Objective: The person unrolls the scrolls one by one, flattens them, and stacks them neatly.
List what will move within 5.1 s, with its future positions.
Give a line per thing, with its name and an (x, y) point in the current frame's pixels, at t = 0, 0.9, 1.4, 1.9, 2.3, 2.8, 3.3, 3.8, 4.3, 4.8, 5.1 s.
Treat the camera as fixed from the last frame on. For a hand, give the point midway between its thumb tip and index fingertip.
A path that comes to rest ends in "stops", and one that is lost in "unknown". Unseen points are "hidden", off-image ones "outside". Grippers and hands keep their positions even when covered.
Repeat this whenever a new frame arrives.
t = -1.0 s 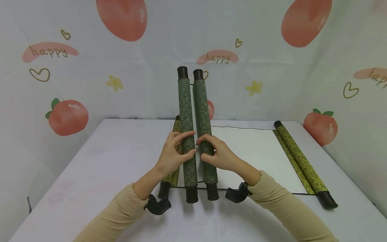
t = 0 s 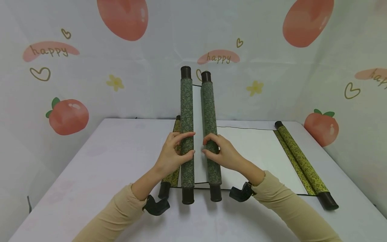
green patterned scroll: (198, 132) (200, 131) (201, 131) (202, 131) (202, 131) (205, 132) (206, 132) stops
left hand: (193, 143) (189, 142) (187, 142) (185, 141) (185, 142) (186, 142) (185, 142) (185, 142) (184, 141) stops
right hand: (201, 148) (209, 145) (212, 144) (215, 143) (217, 143) (220, 145) (223, 143) (227, 143) (230, 142) (231, 141) (234, 140)

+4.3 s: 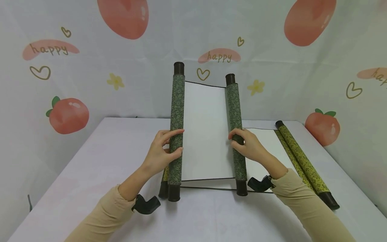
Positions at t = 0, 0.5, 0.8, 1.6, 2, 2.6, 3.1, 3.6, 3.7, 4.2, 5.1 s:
left hand: (181, 140) (179, 140) (179, 140) (177, 139) (174, 139) (172, 140) (170, 141) (174, 147) (174, 147) (170, 144) (168, 142)
right hand: (229, 141) (230, 141) (232, 139) (234, 141) (238, 137) (240, 138) (245, 134) (247, 131) (248, 131) (251, 130) (255, 130)

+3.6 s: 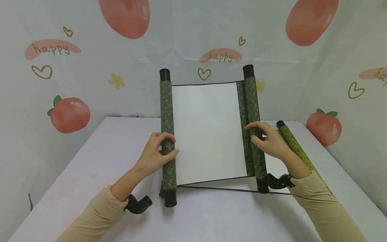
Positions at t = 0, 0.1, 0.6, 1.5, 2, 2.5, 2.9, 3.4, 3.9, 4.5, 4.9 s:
left hand: (174, 147) (174, 147) (171, 145) (169, 142) (169, 142) (170, 143) (165, 140) (164, 140) (163, 139) (157, 136) (160, 137)
right hand: (248, 132) (248, 132) (252, 131) (256, 130) (259, 130) (259, 129) (261, 128) (262, 128) (264, 128) stops

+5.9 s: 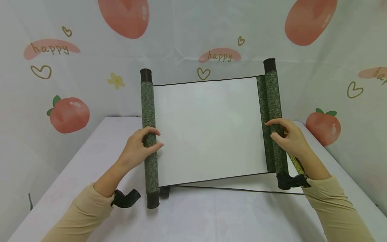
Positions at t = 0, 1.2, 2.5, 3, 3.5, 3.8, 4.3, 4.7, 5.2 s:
left hand: (158, 140) (151, 137) (148, 136) (152, 140) (146, 135) (145, 137) (146, 139) (142, 136) (145, 141)
right hand: (269, 128) (273, 127) (277, 128) stops

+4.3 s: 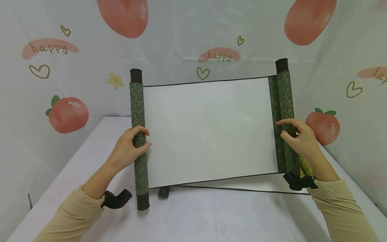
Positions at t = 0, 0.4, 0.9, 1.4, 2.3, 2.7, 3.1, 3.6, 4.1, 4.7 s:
green patterned scroll: (212, 128) (211, 130) (212, 131) (212, 132) (213, 130) (214, 130) (214, 131) (215, 131) (216, 131) (217, 134)
left hand: (146, 140) (142, 137) (145, 141) (141, 137) (140, 136) (138, 135) (140, 136) (140, 135) (139, 131) (143, 131)
right hand: (280, 127) (280, 127) (281, 128) (283, 128) (286, 128) (287, 128) (287, 127) (288, 128) (288, 128) (288, 131)

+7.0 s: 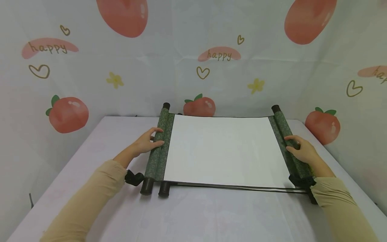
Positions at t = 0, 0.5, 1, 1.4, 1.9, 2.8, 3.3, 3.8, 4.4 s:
left hand: (161, 137) (162, 139) (162, 142) stops

